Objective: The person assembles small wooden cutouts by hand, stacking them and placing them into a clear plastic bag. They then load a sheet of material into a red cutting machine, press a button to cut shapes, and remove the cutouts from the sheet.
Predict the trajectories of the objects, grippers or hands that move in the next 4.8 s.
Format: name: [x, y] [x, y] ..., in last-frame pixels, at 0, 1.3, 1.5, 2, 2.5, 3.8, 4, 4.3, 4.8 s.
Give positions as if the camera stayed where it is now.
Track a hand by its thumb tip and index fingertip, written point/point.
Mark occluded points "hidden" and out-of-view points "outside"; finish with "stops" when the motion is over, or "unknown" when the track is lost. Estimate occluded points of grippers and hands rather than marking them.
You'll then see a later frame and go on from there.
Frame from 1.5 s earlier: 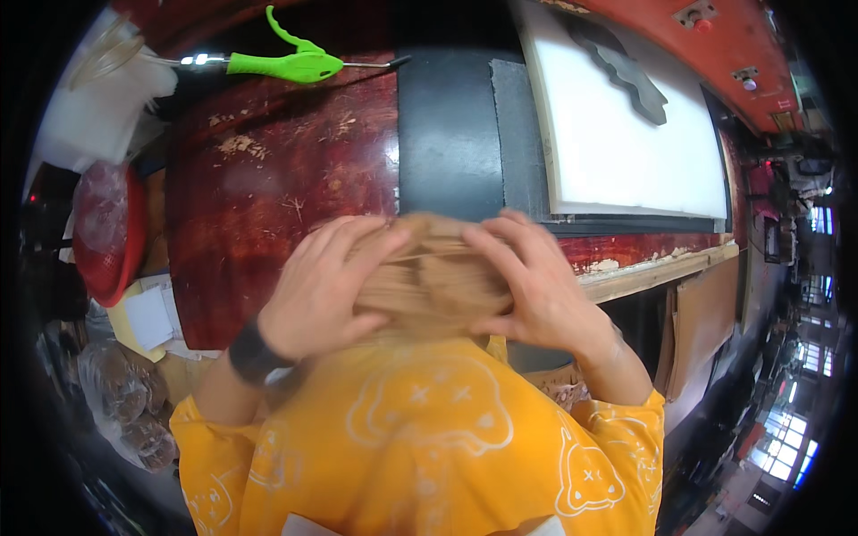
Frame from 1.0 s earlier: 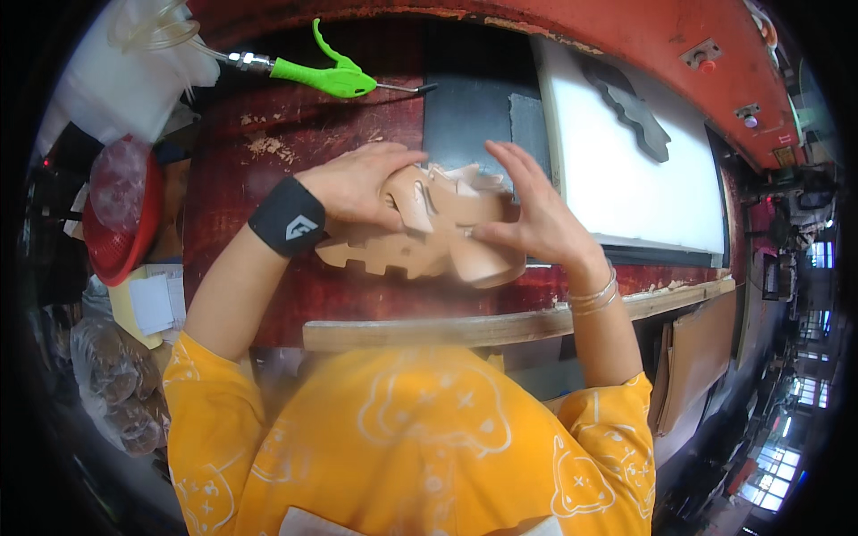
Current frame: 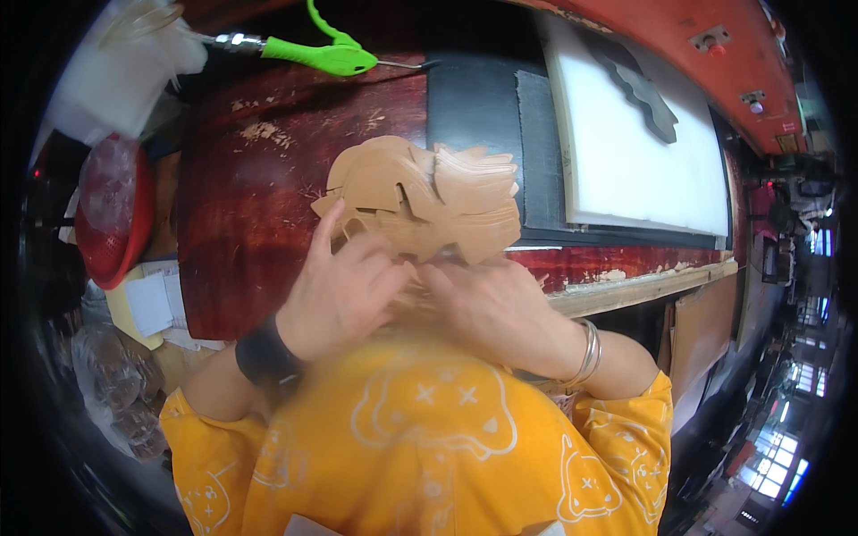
green air blow gun: [331, 58] outside [332, 73] [371, 61] [357, 114] [363, 54] stops
stack of tan cutouts: [416, 297] [276, 210] [286, 206] [273, 222] [276, 222] [222, 270] [228, 279] [192, 263] [204, 223]
left hand: [383, 317]/[408, 266] [259, 196]/[266, 174] [283, 172]/[229, 156] [257, 192]/[240, 156] [263, 184]/[235, 153] [231, 236]/[231, 179] [236, 280]/[209, 190] [117, 230]/[103, 190] [178, 251]/[196, 198]
right hand: [446, 310]/[446, 274] outside [241, 68]/[238, 56] [259, 84]/[252, 75] [258, 110]/[236, 107] [179, 250]/[154, 183] [214, 265]/[190, 237] [211, 243]/[196, 239] [268, 237]/[243, 187]

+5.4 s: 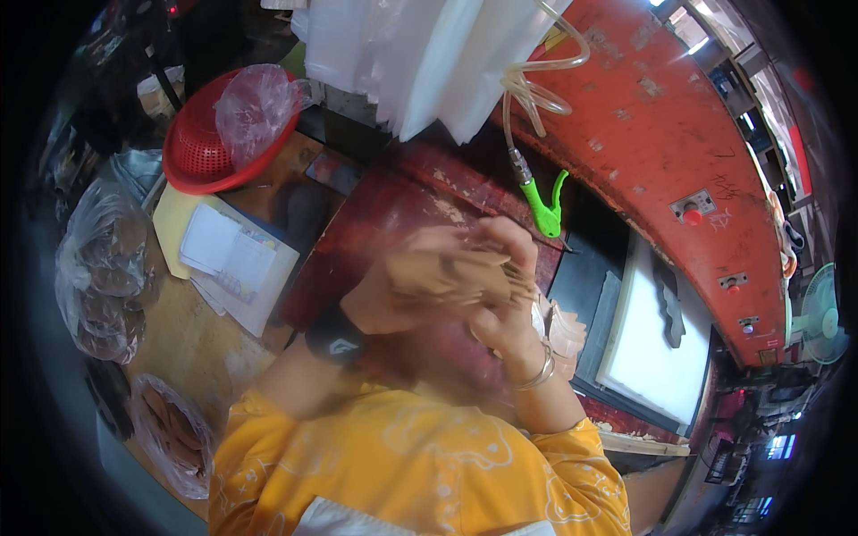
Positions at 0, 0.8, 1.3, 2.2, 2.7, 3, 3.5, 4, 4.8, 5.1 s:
green air blow gun: [543, 214] [638, 256] [625, 315] [635, 285] [653, 297] [524, 215] stops
stack of tan cutouts: [453, 276] [404, 230] [407, 236] [400, 220] [414, 261] [372, 254] [360, 236] [347, 232] [341, 219] [339, 222]
left hand: [458, 312]/[467, 249] [354, 212]/[397, 196] [362, 193]/[396, 174] [384, 202]/[401, 187] [380, 204]/[425, 198] [374, 202]/[402, 197] [374, 169]/[392, 175] [375, 170]/[383, 178] [337, 179]/[376, 161] [329, 186]/[378, 164]
right hand: [442, 295]/[485, 223] [713, 203]/[724, 154] [722, 286]/[741, 270] [757, 279]/[780, 279] [775, 301]/[790, 286] [581, 212]/[634, 167] [418, 335]/[425, 295] [398, 273]/[415, 265] [380, 274]/[405, 192] [378, 274]/[387, 200]

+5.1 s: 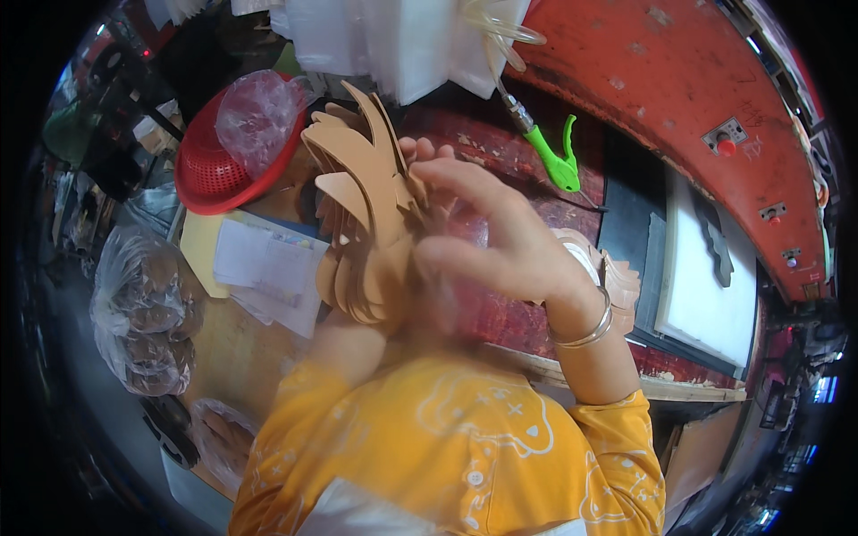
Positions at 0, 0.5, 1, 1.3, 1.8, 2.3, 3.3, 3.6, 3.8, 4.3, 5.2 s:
stack of tan cutouts: [370, 208] [392, 222] [401, 225] [412, 216] [443, 237] [504, 230] [481, 194] [481, 199] [475, 206] [479, 210] [465, 211]
left hand: [352, 173]/[398, 140] [394, 173]/[439, 148] [390, 177]/[429, 142] [430, 166]/[476, 137] [435, 206]/[466, 183] [505, 190]/[504, 192] [482, 223]/[472, 182] [448, 197]/[472, 187] [438, 189]/[477, 187] [451, 186]/[473, 178] [417, 189]/[456, 179]
right hand: [422, 254]/[417, 174] [424, 236]/[439, 218] [609, 258]/[590, 231] [508, 233]/[507, 207] [467, 222]/[453, 202] [550, 207]/[500, 161] [494, 220]/[525, 175] [498, 220]/[522, 183] [494, 241]/[497, 228] [640, 220]/[655, 192] [482, 249]/[498, 227]

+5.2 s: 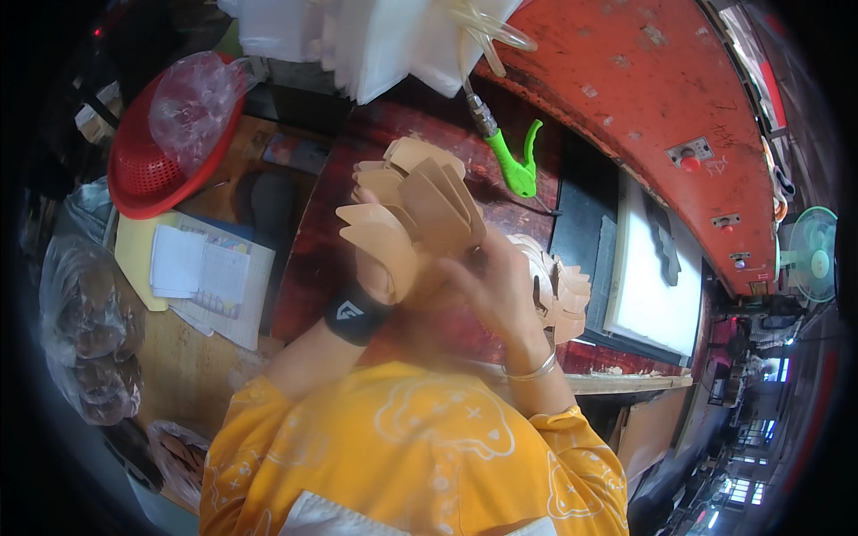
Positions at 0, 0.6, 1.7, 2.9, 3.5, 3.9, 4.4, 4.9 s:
stack of tan cutouts: [418, 221] [425, 205] [447, 227] [247, 416] [216, 482] [225, 506] [182, 485] [180, 452]
open clear plastic bag: [174, 461] [174, 461] [174, 461] [174, 461] [204, 476] [192, 512] [191, 498] [191, 498]
left hand: [366, 196]/[407, 183] [370, 206]/[405, 184] [433, 261]/[437, 209] [280, 500]/[220, 439] [206, 500]/[197, 496] [179, 527]/[180, 486] [194, 525]/[165, 495] [186, 491]/[182, 474]
right hand: [438, 266]/[454, 240] [462, 230]/[480, 212] [451, 273]/[488, 196] [265, 481]/[239, 455] [212, 506]/[200, 496] [207, 521]/[204, 521] [198, 502]/[196, 487] [180, 469]/[175, 463]

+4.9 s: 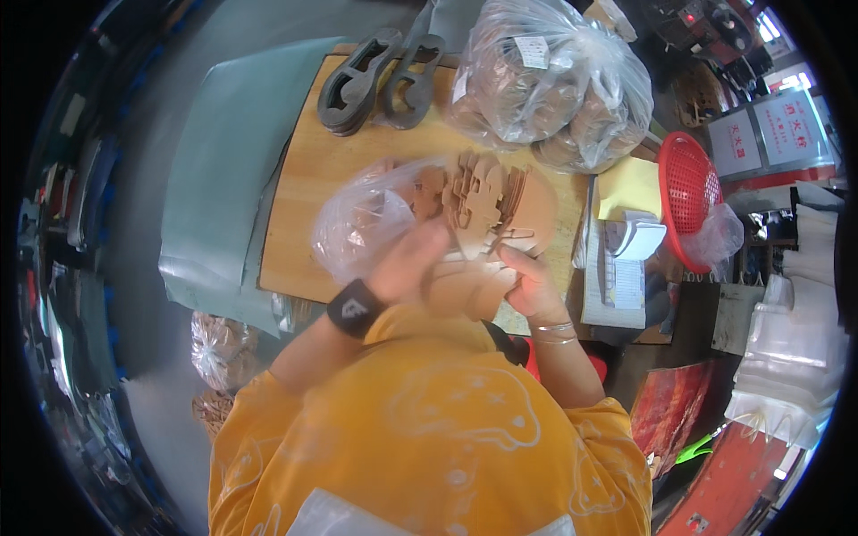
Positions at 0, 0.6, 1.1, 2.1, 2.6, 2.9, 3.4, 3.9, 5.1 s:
green air blow gun: [693, 450] [693, 450] [693, 450] [693, 450] [693, 450] [693, 450] [693, 450] [693, 450] [686, 434]
stack of tan cutouts: [485, 234] [460, 238] [422, 244] [422, 226] [434, 221] [434, 221] [440, 210] [408, 201] hidden
open clear plastic bag: [382, 221] [379, 213] [387, 199] [390, 212] [432, 219] [518, 274] [424, 230] [387, 217] [626, 417]
left hand: [439, 237]/[453, 230] [369, 186]/[354, 148] [360, 178]/[362, 148] [343, 304]/[339, 299] [366, 246]/[388, 212] [488, 308]/[524, 281] [472, 247]/[459, 244] [382, 165]/[375, 159] [639, 360]/[644, 356]
right hand: [500, 252]/[490, 234] [482, 244]/[464, 233] [442, 236]/[422, 229] [375, 214]/[370, 205] [376, 291]/[375, 276] [455, 317]/[460, 286] [599, 461]/[603, 451] [595, 382]/[601, 368] [676, 433]/[688, 435]

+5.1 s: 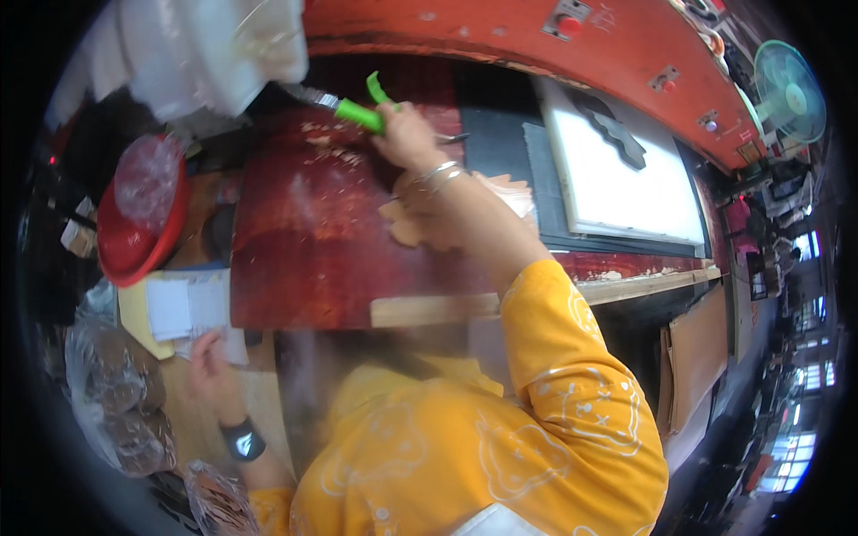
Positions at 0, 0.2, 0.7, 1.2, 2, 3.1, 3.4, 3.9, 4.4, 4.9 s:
green air blow gun: [371, 118] [410, 88] [419, 102] [419, 102] [419, 102] [419, 102] [412, 98] [521, 124] [536, 126] [499, 78]
stack of tan cutouts: [442, 214] [442, 214] [464, 236] [478, 253] [452, 239] [383, 213] [362, 217] [353, 199] [368, 204] [380, 227]
left hand: [219, 353]/[216, 341] [396, 242]/[396, 207] [449, 234]/[451, 191] [436, 274]/[451, 236] [404, 246]/[422, 211] [372, 216]/[388, 205] [331, 202]/[359, 198] [315, 196]/[352, 184] [321, 193]/[359, 180] [356, 218]/[378, 204]
right hand: [373, 138]/[379, 108] [411, 114]/[420, 91] [480, 224]/[487, 185] [513, 278]/[518, 252] [477, 253]/[477, 243] [407, 216]/[407, 199] [408, 116]/[423, 81] [508, 101]/[463, 40] [498, 144]/[485, 104] [469, 96]/[473, 72]

